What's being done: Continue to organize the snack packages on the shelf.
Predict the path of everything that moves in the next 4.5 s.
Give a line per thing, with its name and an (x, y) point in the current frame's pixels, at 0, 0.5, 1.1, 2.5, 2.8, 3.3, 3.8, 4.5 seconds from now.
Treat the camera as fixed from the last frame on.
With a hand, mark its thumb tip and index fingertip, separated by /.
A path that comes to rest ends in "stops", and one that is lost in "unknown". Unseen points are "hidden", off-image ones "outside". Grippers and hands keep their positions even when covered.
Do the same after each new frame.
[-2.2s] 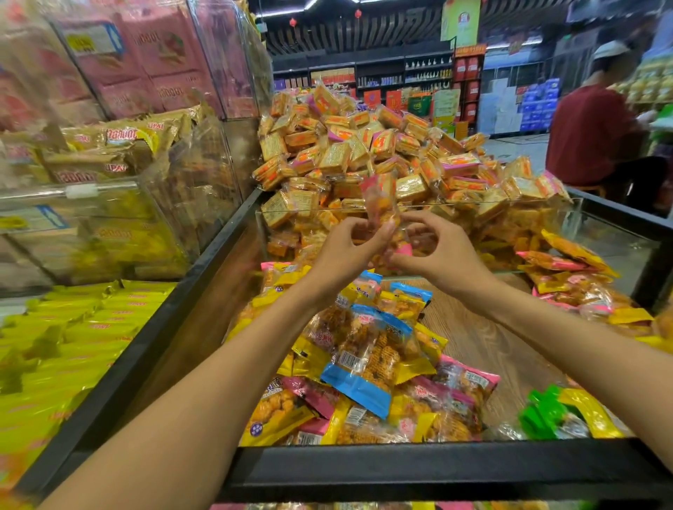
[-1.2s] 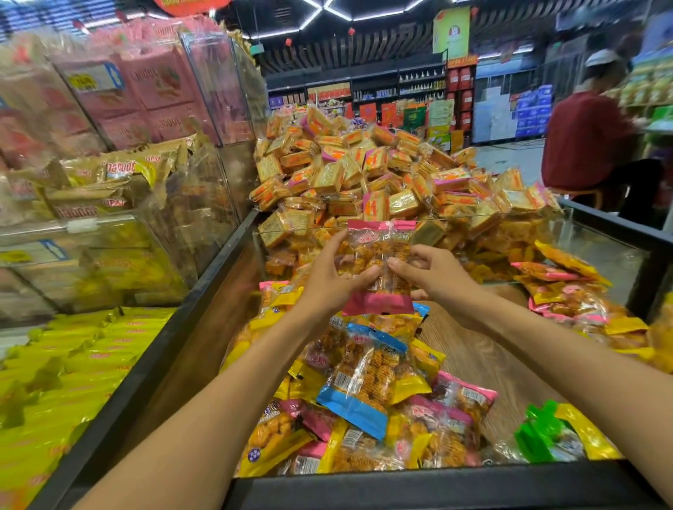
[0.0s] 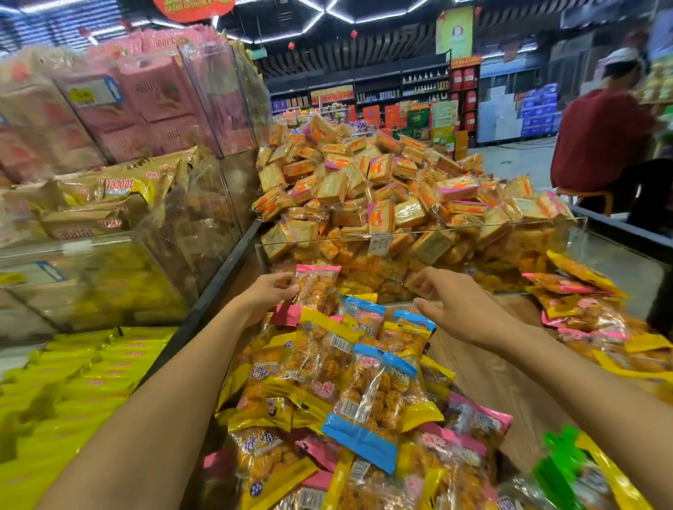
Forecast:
yellow-edged snack packet: hidden (649, 407) (649, 413) (401, 311) (408, 309) (397, 325) (376, 318) (387, 276)
left hand: (299, 291)/(293, 277) (420, 261)/(412, 255) (640, 412)/(613, 379) (411, 306)/(369, 261) (407, 289)/(371, 255) (374, 262)/(370, 297) (355, 253)/(355, 284) (382, 264)/(376, 287)
right hand: (409, 295)/(412, 279) (582, 252)/(577, 251) (638, 289)/(633, 280) (410, 263)/(406, 281) (418, 264)/(412, 275) (407, 260)/(395, 273) (394, 264)/(380, 280) (400, 315)/(383, 277)

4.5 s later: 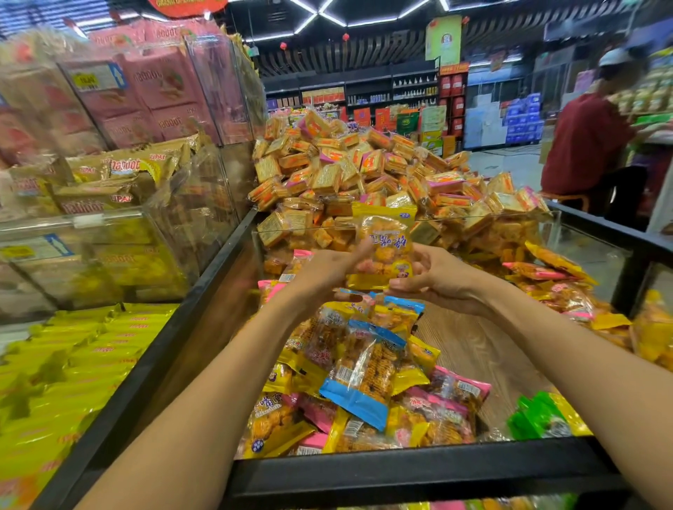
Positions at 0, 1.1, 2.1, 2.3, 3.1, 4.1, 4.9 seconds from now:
yellow-edged snack packet: (381, 247) (353, 229) (342, 251) (315, 272) (299, 306) stops
left hand: (375, 241)/(369, 266) (368, 237)/(362, 257) (345, 248)/(311, 226) (313, 261)/(298, 250) (282, 298)/(279, 290) (609, 351)/(581, 331) (620, 355)/(586, 320)
right hand: (391, 288)/(376, 256) (368, 264)/(358, 244) (388, 258)/(388, 250) (399, 266)/(400, 251) (405, 267)/(402, 255) (602, 264)/(600, 243) (608, 265)/(606, 245)

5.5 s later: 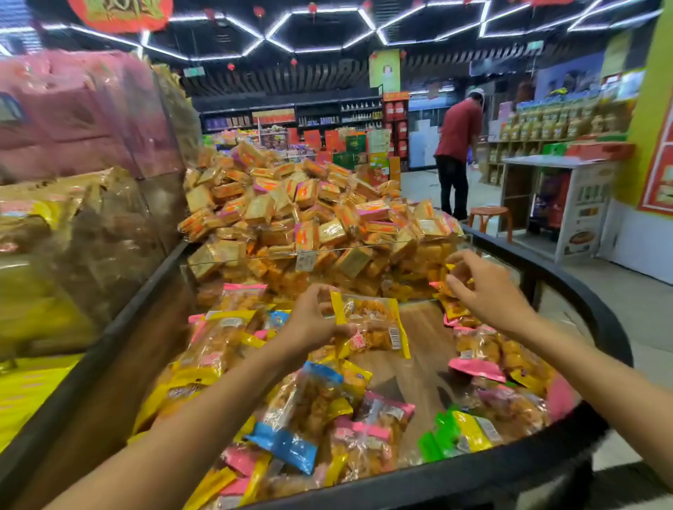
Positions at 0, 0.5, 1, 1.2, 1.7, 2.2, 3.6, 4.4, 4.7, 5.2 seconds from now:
yellow-edged snack packet: (370, 324) (307, 342) (299, 328) (300, 322) (279, 307) (287, 285) (290, 284) (224, 336) (224, 338) (207, 335)
left hand: (358, 330)/(343, 294) (281, 331)/(285, 293) (264, 292)/(268, 292) (264, 285)/(267, 285) (238, 274)/(241, 274) (274, 308)/(262, 289) (280, 287)/(282, 282) (199, 343)/(199, 327) (200, 343)/(200, 326) (343, 306)/(342, 299)
right hand: (445, 277)/(445, 263) (285, 309)/(290, 319) (300, 283)/(296, 292) (303, 277)/(298, 287) (273, 341)/(286, 303) (298, 330)/(285, 298) (290, 276)/(291, 280) (313, 284)/(311, 288) (319, 284)/(316, 286) (451, 278)/(451, 279)

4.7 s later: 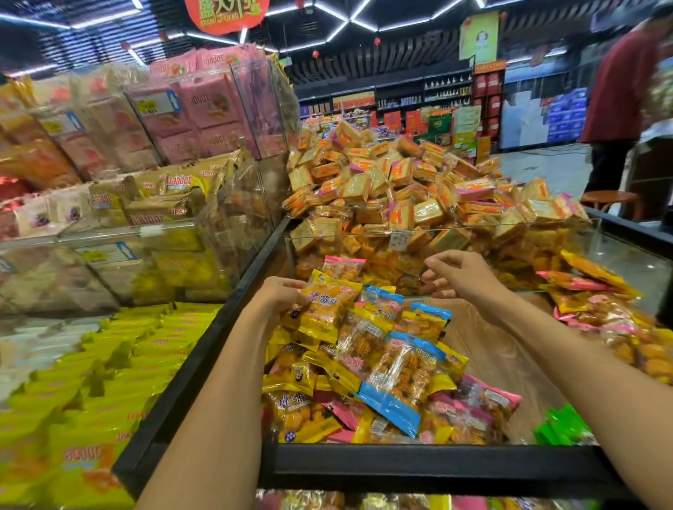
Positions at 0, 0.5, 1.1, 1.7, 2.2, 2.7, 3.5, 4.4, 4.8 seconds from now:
yellow-edged snack packet: (327, 305) (309, 300) stops
green-edged snack packet: hidden hidden hidden (569, 374) (427, 299) (403, 293) (384, 285) (393, 258) (387, 242)
left hand: (313, 305)/(311, 290) (454, 282)/(451, 276) (615, 415)/(616, 402) (567, 387)/(565, 359) (437, 308)/(430, 287) (402, 305)/(387, 278) (349, 244)/(356, 263) (382, 308)/(367, 264) (381, 251)/(378, 250)
right hand: (427, 258)/(423, 261) (587, 261)/(586, 263) (597, 283)/(593, 270) (609, 286)/(605, 275) (535, 265)/(536, 259) (415, 248)/(404, 259) (386, 277)/(374, 280) (399, 296)/(388, 262) (387, 287)/(391, 237)

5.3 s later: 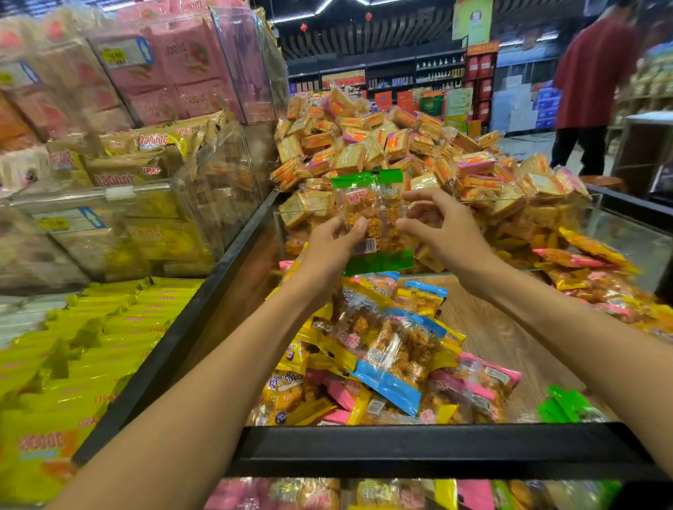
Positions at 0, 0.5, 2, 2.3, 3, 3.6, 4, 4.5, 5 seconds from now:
green-edged snack packet: (373, 222) (368, 234) (281, 283) stops
yellow-edged snack packet: (651, 409) (651, 409) (651, 409) (651, 409) (651, 411) (610, 294) (441, 260) (417, 280) (399, 271)
left hand: (367, 216)/(352, 220) (365, 237)/(344, 200) (425, 249)/(419, 242) (557, 324)/(526, 327) (617, 416)/(650, 390) (561, 298)/(577, 305) (412, 250)/(419, 258) (375, 238)/(384, 247) (375, 236)/(376, 237)
right hand: (394, 217)/(399, 194) (391, 231)/(395, 223) (553, 215)/(546, 214) (564, 264)/(557, 247) (559, 268)/(545, 247) (571, 248)/(563, 235) (428, 220)/(427, 241) (413, 236)/(415, 259) (396, 262)/(386, 257)

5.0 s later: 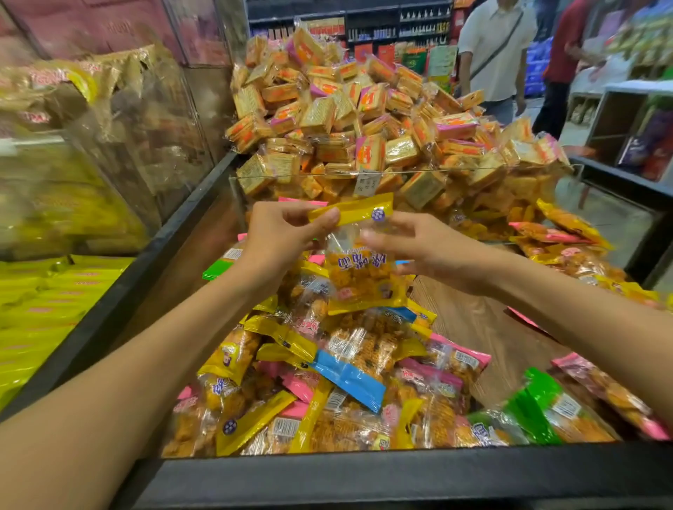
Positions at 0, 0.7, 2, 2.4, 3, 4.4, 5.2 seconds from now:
yellow-edged snack packet: (361, 254) (362, 211) (360, 215) (310, 179) (394, 261) (392, 274) hidden
pink-edged snack packet: (553, 309) (553, 309) (553, 309) (553, 309) (553, 309) (579, 298) (395, 231)
left hand: (336, 210)/(338, 211) (374, 264)/(348, 221) (364, 225)/(351, 206) (315, 187)/(299, 167) (393, 262)/(386, 257) (564, 317)/(545, 287) (422, 237)/(373, 212)
right hand: (359, 242)/(350, 234) (377, 265)/(359, 222) (367, 226)/(382, 202) (432, 196)/(432, 182) (512, 225)/(507, 210) (629, 249)/(618, 231) (398, 173)/(392, 202)

